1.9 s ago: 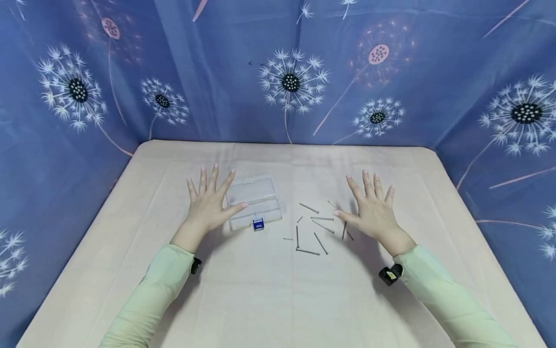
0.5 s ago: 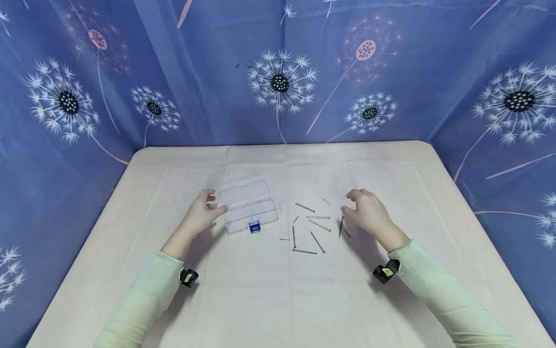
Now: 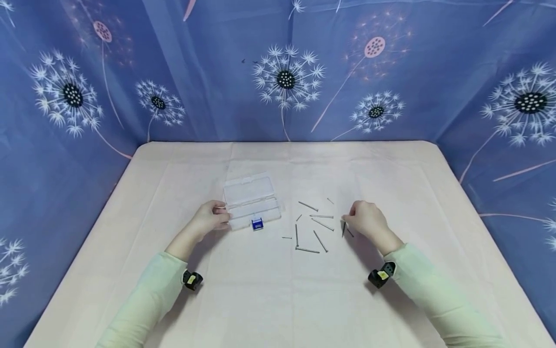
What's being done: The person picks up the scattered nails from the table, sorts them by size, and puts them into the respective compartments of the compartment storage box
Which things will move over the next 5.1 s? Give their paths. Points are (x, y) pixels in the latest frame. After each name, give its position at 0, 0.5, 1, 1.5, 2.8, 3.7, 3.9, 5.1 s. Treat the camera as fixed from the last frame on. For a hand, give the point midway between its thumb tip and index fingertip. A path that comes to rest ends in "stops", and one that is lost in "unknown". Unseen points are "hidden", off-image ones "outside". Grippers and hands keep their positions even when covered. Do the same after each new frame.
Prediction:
long steel nail: (343, 228) (342, 227) (335, 223) (334, 215) (316, 203) (280, 202) (274, 201) (263, 205)
right hand: (351, 217) (349, 224) (346, 223) (343, 213) (320, 198) (285, 195) (279, 194) (283, 195)

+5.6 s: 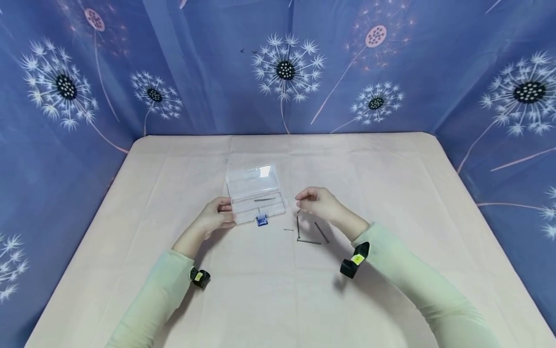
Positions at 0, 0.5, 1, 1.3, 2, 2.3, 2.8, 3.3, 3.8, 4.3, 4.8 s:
long steel nail: (321, 232) (321, 232) (321, 232) (317, 232) (315, 230) (319, 227) (321, 224) (319, 217) (306, 207) (289, 196) (275, 192)
right hand: (301, 201) (318, 222) (322, 237) (322, 239) (325, 235) (327, 230) (330, 225) (328, 218) (314, 207) (298, 195) (285, 190)

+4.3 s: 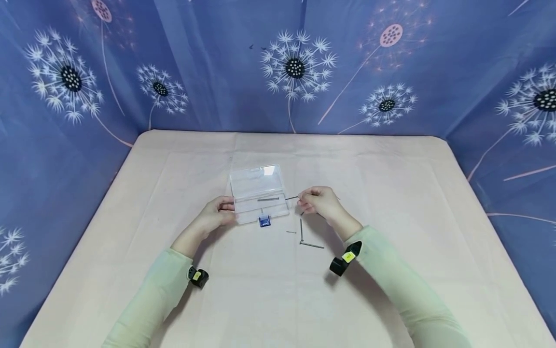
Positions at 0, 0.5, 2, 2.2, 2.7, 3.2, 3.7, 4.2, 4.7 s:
long steel nail: (294, 197) (280, 193) (272, 197) stops
right hand: (303, 197) (290, 192) (285, 191) (293, 194) (313, 199) (331, 215) (341, 224) (342, 227) (345, 221)

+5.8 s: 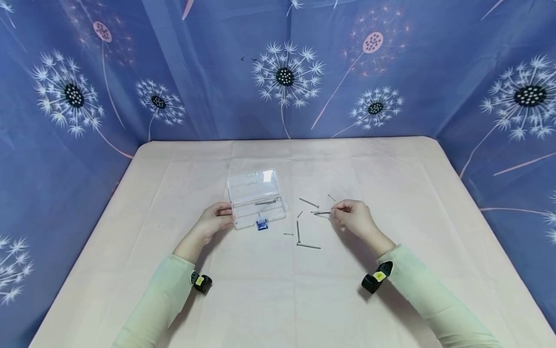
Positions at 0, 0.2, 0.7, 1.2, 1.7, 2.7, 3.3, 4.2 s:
long steel nail: (323, 213) (321, 214) (310, 207) (296, 199) (286, 195) (268, 199) stops
right hand: (336, 212) (333, 211) (325, 204) (310, 197) (298, 192) (278, 194) (278, 192) (295, 212)

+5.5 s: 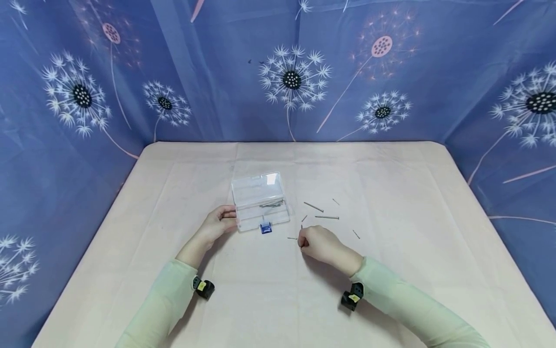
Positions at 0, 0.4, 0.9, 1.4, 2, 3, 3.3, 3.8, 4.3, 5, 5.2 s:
long steel nail: hidden hidden hidden hidden hidden (299, 239) (299, 241) (293, 216) (282, 203) (274, 201) (273, 202)
right hand: (306, 249) (308, 249) (308, 248) (306, 250) (305, 247) (303, 234) (303, 228) (303, 208) (298, 199) (287, 195) (286, 196)

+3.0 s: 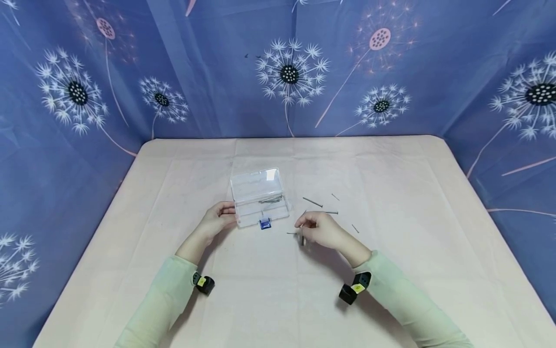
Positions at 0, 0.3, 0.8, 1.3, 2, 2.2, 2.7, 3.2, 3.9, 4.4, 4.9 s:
long steel nail: (298, 235) (297, 236) (292, 212) (281, 200) (273, 197) stops
right hand: (302, 229) (302, 224) (302, 204) (297, 195) (285, 191) (284, 192) (291, 195) (303, 212) (308, 226) (313, 230) (314, 232)

